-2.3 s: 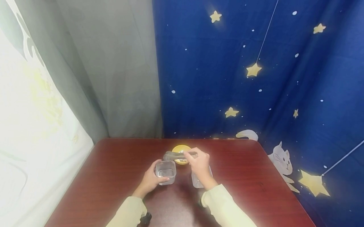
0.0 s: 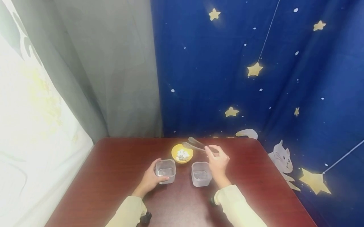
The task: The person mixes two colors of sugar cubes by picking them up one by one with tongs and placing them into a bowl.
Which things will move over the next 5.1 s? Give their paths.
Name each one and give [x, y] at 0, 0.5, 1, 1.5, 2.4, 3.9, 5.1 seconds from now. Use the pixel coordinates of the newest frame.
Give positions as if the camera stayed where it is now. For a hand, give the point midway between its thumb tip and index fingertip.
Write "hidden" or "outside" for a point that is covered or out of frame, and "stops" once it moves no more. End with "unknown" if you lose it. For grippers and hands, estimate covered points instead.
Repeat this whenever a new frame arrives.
metal tongs: [200, 147] [207, 154] [211, 157] [210, 157] [206, 156] [178, 163] [173, 170]
right hand: [204, 147] [212, 154] [215, 157] [215, 158] [211, 156] [183, 161] [173, 166]

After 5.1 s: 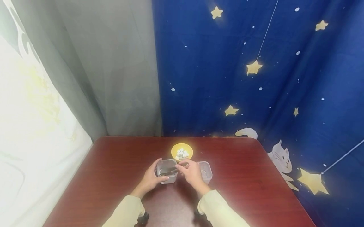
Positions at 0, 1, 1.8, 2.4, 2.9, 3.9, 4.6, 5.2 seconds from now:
metal tongs: [173, 170] [174, 167] [179, 156] [186, 141] [191, 138] [203, 148] [213, 156] [216, 162]
gray sugar cube: hidden [164, 172] [166, 156] [173, 140] [178, 136] hidden hidden hidden
right hand: [173, 166] [176, 163] [183, 154] [191, 140] [196, 137] [207, 147] [216, 154] [217, 162]

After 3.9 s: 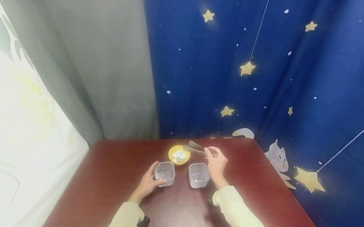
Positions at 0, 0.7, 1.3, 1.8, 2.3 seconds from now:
metal tongs: [199, 149] [210, 157] [213, 163] [209, 165] [207, 163]
left hand: [158, 171] [157, 172] [154, 175] [147, 178] [142, 179]
right hand: [204, 149] [213, 155] [214, 163] [214, 169] [211, 171]

